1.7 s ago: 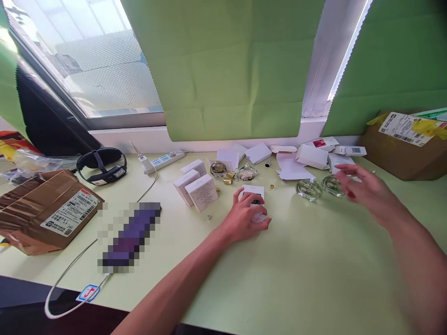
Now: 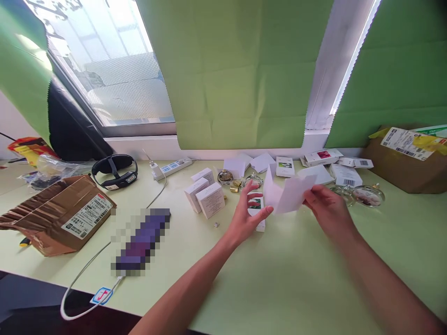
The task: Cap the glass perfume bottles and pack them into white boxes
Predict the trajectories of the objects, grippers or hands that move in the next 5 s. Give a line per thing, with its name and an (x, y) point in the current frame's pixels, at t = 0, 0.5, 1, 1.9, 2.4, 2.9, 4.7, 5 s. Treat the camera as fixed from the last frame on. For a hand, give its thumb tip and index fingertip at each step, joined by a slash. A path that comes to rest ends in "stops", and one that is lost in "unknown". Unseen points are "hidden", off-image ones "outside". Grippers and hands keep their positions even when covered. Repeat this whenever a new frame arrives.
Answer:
white perfume box with green picture: (257, 210) (257, 210) (257, 210) (257, 210) (262, 207) (270, 209) (275, 214) (275, 216)
white cardboard box liner: (286, 193) (275, 210) (278, 224) (284, 220) (302, 194) (316, 184) hidden (271, 184)
left hand: (271, 207)/(254, 180) (281, 221)/(272, 198) (276, 212)/(271, 201) (280, 219)/(266, 188) (261, 222)/(258, 192) (274, 222)/(267, 192) (270, 214)/(262, 199) (265, 206)/(261, 196)
right hand: (305, 191)/(301, 189) (294, 208)/(292, 202) (290, 211)/(272, 208) (291, 209)/(277, 201) (315, 191)/(307, 185) (326, 188)/(317, 183) unknown

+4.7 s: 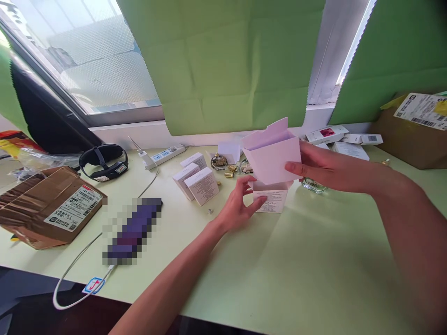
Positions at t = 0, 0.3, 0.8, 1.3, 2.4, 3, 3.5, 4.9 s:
white perfume box with green picture: (270, 198) (270, 200) (269, 200) (270, 200) (267, 202) (273, 193) (271, 188) (265, 196)
white cardboard box liner: hidden (264, 164) (263, 169) (263, 169) (265, 172) (277, 173) (273, 183) (262, 181)
left hand: (264, 199)/(257, 183) (259, 190)/(255, 180) (256, 187)/(257, 179) (254, 188)/(259, 178) (253, 190)/(258, 180) (263, 197)/(261, 177) (262, 198)/(259, 178) (255, 190)/(253, 174)

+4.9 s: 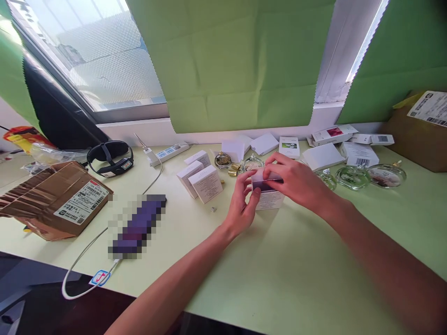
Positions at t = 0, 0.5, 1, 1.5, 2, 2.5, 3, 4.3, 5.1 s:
white perfume box with green picture: (269, 196) (270, 194) (258, 185) (254, 181) stops
white cardboard box liner: (266, 181) (269, 176) (257, 172) (254, 169) stops
round clear glass perfume bottle: (326, 180) (323, 181) (321, 182) (300, 192) (288, 201) (288, 201) (287, 201) (286, 206) (289, 209)
small silver spray nozzle: hidden hidden (294, 173) (294, 173) (294, 173) (294, 174) (309, 183) (312, 186) (289, 177)
left hand: (259, 190)/(257, 174) (264, 195)/(265, 188) (254, 187)/(254, 181) (250, 183)/(250, 176) (253, 185)/(247, 168) (282, 214)/(279, 188) (281, 209)/(280, 190) (285, 218)/(281, 194) (287, 225)/(283, 197)
right hand: (266, 180)/(268, 182) (271, 178)/(266, 165) (330, 169)/(340, 160) (303, 198)/(301, 185) (296, 210)/(290, 190) (294, 176)/(289, 170) (311, 182)/(304, 179) (315, 184)/(310, 180) (318, 182)/(320, 172)

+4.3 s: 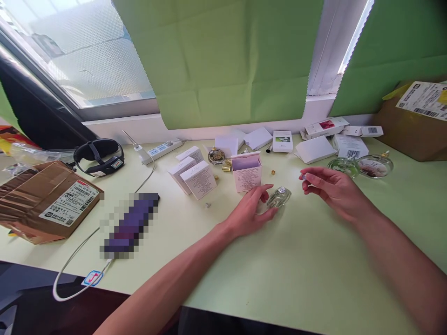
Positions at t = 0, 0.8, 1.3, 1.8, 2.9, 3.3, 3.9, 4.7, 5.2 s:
white perfume box with green picture: (247, 175) (247, 175) (247, 175) (247, 175) (242, 181) (230, 191) (253, 161) (257, 159) (257, 159)
white cardboard box liner: (246, 162) (246, 162) (246, 162) (246, 162) (241, 174) (228, 182) (253, 149) (256, 147) (256, 147)
round clear glass perfume bottle: (279, 198) (281, 201) (281, 202) (280, 201) (288, 185) stops
round glass perfume bottle with pale label: (245, 153) (245, 153) (245, 153) (245, 153) (244, 159) (245, 156) (279, 150) (257, 200) (257, 201)
small silver spray nozzle: (303, 178) (281, 170) hidden hidden hidden hidden hidden hidden hidden
left hand: (277, 211)/(274, 187) (280, 217)/(276, 190) (279, 216)/(277, 190) (283, 216)/(279, 188) (237, 184)/(229, 155) (224, 194)/(217, 167) (248, 160)/(243, 140) (211, 199)/(212, 183) (210, 208)/(215, 194)
right hand: (306, 176)/(302, 173) (310, 175)/(311, 164) (406, 173)/(431, 155) unknown

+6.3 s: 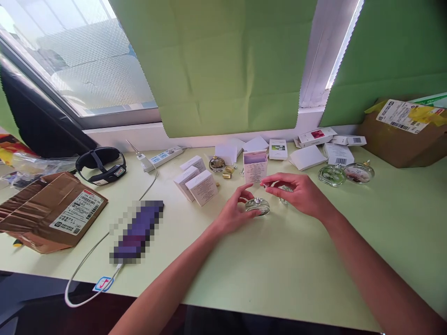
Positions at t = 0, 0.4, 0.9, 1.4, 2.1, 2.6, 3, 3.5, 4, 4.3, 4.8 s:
small silver spray nozzle: (263, 184) (259, 198) (257, 200) (257, 200) (256, 197) (256, 195) stops
silver perfume cap: hidden (239, 173) (239, 173) (239, 173) (239, 173) (239, 173) (239, 173) (239, 173) (239, 177) (240, 178) (254, 188)
left hand: (260, 213)/(253, 183) (261, 213)/(254, 188) (262, 213)/(255, 188) (262, 213)/(256, 189) (257, 210)/(252, 187) (255, 210)/(260, 189) (255, 209)/(259, 190) (235, 188)/(239, 175) (241, 178)/(244, 178) (237, 181)/(241, 177) (257, 181)/(262, 179)
right hand: (267, 189)/(261, 183) (266, 200)/(260, 193) (262, 204)/(257, 199) (262, 204)/(257, 199) (262, 208)/(255, 194) (262, 208)/(256, 197) (262, 207)/(255, 196) (258, 208)/(260, 183) stops

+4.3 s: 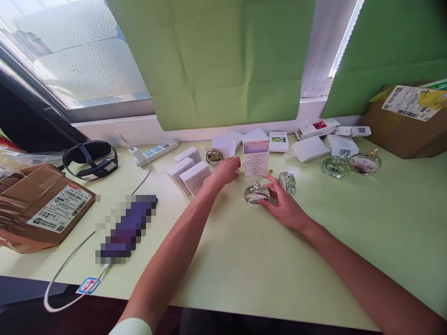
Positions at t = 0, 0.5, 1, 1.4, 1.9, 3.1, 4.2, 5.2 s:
white perfume box with green picture: (256, 159) (256, 159) (256, 159) (256, 159) (255, 159) (248, 172) (252, 181) (253, 179)
white cardboard box liner: (256, 147) (256, 147) (256, 147) (256, 147) (255, 149) (250, 165) (252, 164) (255, 164)
round glass perfume bottle with pale label: (257, 195) (257, 194) (256, 195) (255, 195) (255, 195) (273, 143) (265, 153) (275, 148)
silver perfume cap: (238, 170) (255, 176) (255, 182) (256, 185) (254, 185) (283, 117) (260, 131) (273, 123)
left hand: (235, 174)/(239, 170) (257, 171)/(263, 170) (265, 178)/(272, 169) (253, 169)/(261, 162) (247, 155)/(252, 142) (237, 163)/(247, 154) (262, 165)/(257, 145) (252, 164)/(254, 158)
right hand: (259, 200)/(260, 175) (260, 200)/(260, 175) (259, 201)/(262, 173) (262, 199)/(256, 179) (262, 199)/(254, 182) (279, 146)/(283, 105) (265, 150)/(261, 118) (275, 144)/(272, 114)

